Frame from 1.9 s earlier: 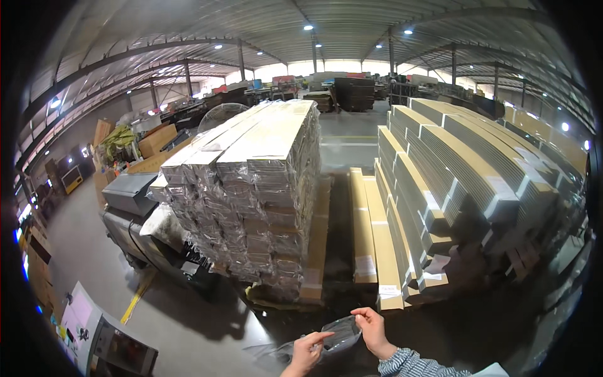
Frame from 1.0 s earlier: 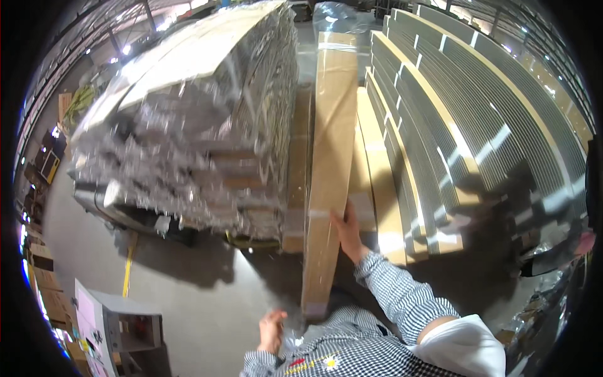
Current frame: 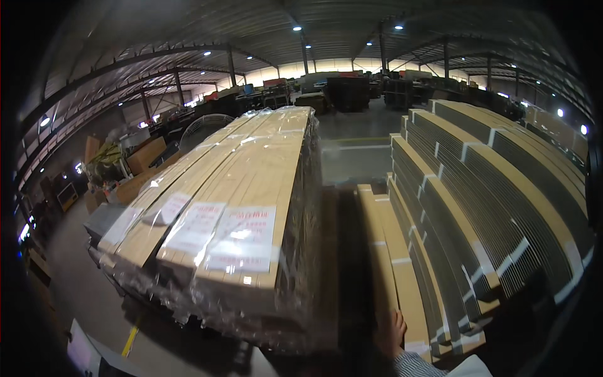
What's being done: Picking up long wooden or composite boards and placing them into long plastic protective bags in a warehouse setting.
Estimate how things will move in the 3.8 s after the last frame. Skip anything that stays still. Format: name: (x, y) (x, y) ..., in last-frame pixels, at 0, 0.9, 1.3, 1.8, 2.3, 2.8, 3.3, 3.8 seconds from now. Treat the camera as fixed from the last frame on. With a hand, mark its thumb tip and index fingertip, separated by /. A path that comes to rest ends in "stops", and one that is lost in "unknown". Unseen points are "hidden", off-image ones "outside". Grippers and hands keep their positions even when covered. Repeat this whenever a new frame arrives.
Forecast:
long tan board bundle: (380, 250) (393, 337) (393, 337) (393, 337) (393, 313) (386, 305) (379, 293) (343, 259)
left hand: (320, 370)/(315, 363) outside outside outside outside outside/(352, 375) outside/(353, 376) outside
right hand: (378, 326)/(384, 314) outside outside outside outside (388, 375)/(385, 376) (374, 363)/(370, 364) outside

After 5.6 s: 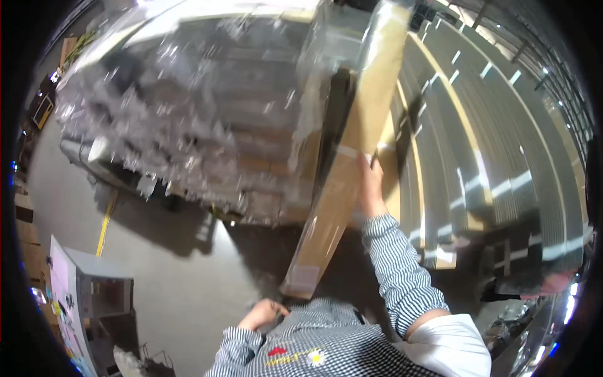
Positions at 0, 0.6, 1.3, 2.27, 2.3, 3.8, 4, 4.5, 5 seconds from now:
long tan board bundle: (349, 160) (314, 121) stops
long tan board bundle: (356, 140) (356, 140) (356, 140) (356, 140) (356, 140) (336, 193) (350, 192) (360, 157) (339, 269)
long clear plastic bag: (349, 160) (314, 121) stops
long clear plastic bag: hidden hidden (316, 376) (322, 354) (319, 349) (331, 298) (342, 286) (346, 295) (343, 341)
left hand: (277, 307)/(286, 306) (297, 264)/(296, 244) (290, 315)/(296, 304) (295, 335)/(297, 332) (294, 331)/(295, 329) (316, 284)/(316, 283) (321, 280)/(322, 279) (320, 275)/(322, 269) (309, 299)/(311, 287)
right hand: (358, 161)/(358, 156) (336, 175)/(346, 163) (319, 313)/(329, 287) (335, 339)/(334, 337) (334, 337)/(332, 334) (351, 281)/(348, 280) (350, 275)/(346, 274) (350, 265)/(347, 261) (348, 283)/(346, 280)

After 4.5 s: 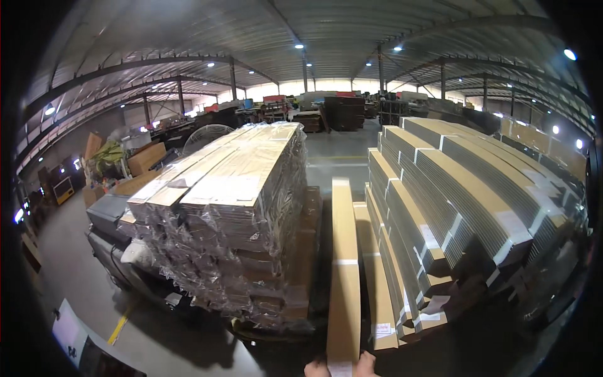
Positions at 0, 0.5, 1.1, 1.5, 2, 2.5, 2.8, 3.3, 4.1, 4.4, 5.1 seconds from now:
long tan board bundle: (345, 269) (340, 360) outside outside (323, 232) (308, 238) stops
long tan board bundle: (373, 264) (373, 264) (373, 264) (373, 264) (373, 264) (373, 264) (373, 259) (378, 271) (381, 289) stops
long clear plastic bag: (341, 368) outside outside outside (323, 231) (308, 238) stops
left hand: (323, 363)/(326, 358) (311, 376)/(311, 367) outside outside/(288, 366) (280, 362)/(282, 358) (296, 347)/(293, 340) (300, 375)/(304, 368) outside (346, 371)/(342, 361) outside outside
right hand: (357, 356)/(354, 353) (349, 364)/(348, 363) outside/(349, 375) outside (329, 240)/(333, 238) (330, 277)/(333, 271) (368, 333)/(379, 316) (371, 346)/(381, 328) (377, 372)/(376, 370) (377, 367)/(375, 370) outside

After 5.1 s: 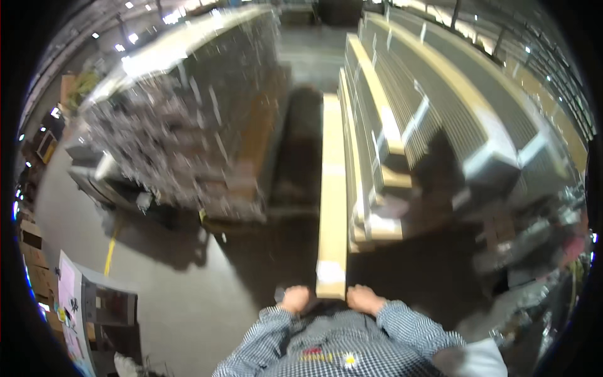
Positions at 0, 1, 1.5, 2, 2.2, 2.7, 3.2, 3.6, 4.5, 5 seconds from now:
long tan board bundle: (333, 188) (333, 188) (341, 166) (339, 177) (341, 178) (341, 139) (314, 249) (302, 293) (289, 152) (258, 120)
long clear plastic bag: (325, 304) (329, 280) (331, 267) (331, 274) (331, 279) (326, 274) (313, 288) (300, 286) (290, 152) (258, 120)
left hand: (308, 296)/(307, 295) (319, 282)/(322, 279) (317, 261)/(319, 259) (321, 274)/(322, 270) (320, 275)/(322, 270) (306, 259)/(309, 252) (291, 284)/(289, 273) (283, 299)/(282, 292) (257, 292)/(264, 286) (242, 254)/(247, 249)
right hand: (352, 303)/(351, 301) (352, 282)/(351, 281) (352, 264)/(351, 264) (349, 270)/(347, 272) (343, 267)/(338, 270) (341, 255)/(338, 254) (326, 267)/(324, 265) (320, 272)/(318, 267) (298, 206)/(308, 193) (275, 100)/(266, 105)

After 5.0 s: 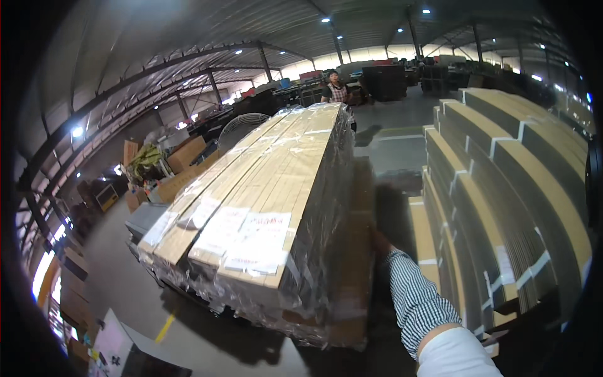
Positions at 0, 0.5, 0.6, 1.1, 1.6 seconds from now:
long tan board bundle: (356, 250) (365, 259) stops
long tan board bundle: (425, 254) (432, 270) (435, 275) (421, 322) (421, 322)
long clear plastic bag: (356, 250) (365, 259) stops
right hand: (371, 222)/(360, 226) (414, 352)/(433, 337) (414, 359)/(433, 343) outside outside

